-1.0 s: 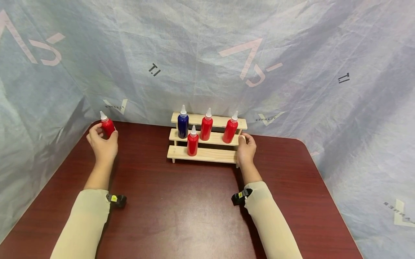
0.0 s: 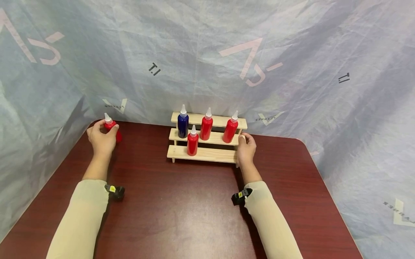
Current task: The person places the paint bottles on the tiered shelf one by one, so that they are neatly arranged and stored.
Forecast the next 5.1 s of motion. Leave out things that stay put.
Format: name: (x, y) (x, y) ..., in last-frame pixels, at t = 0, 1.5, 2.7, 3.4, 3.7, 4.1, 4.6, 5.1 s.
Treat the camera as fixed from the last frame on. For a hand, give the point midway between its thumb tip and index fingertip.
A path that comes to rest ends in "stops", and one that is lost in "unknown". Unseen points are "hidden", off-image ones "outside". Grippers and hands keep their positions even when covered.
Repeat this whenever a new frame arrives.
red paint bottle with white nozzle: (113, 129) (125, 133) (141, 136) (152, 141) (156, 141) (164, 143) (176, 147) (188, 150)
left hand: (114, 123) (123, 124) (138, 124) (151, 130) (157, 131) (166, 132) (179, 137) (191, 140)

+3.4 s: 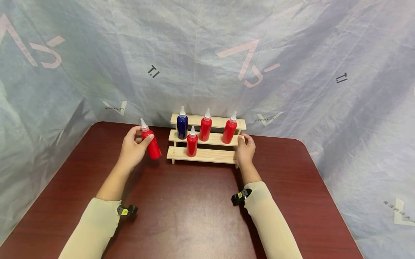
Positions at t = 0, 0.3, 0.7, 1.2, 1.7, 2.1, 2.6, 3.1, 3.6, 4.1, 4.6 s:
red paint bottle with white nozzle: (151, 142) (156, 142) (163, 144) (175, 148) (187, 150) (194, 152) (200, 153) (204, 153) (208, 153) (211, 152) (214, 151)
left hand: (151, 131) (156, 132) (165, 133) (178, 138) (190, 141) (198, 144) (204, 146) (209, 146) (213, 147) (217, 148) (219, 146)

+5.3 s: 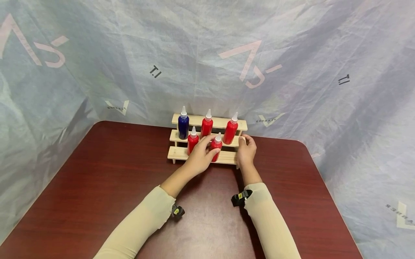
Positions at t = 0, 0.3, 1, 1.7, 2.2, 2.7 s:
left hand: (221, 142) (221, 142) (221, 142) (221, 151) (218, 162) (216, 166)

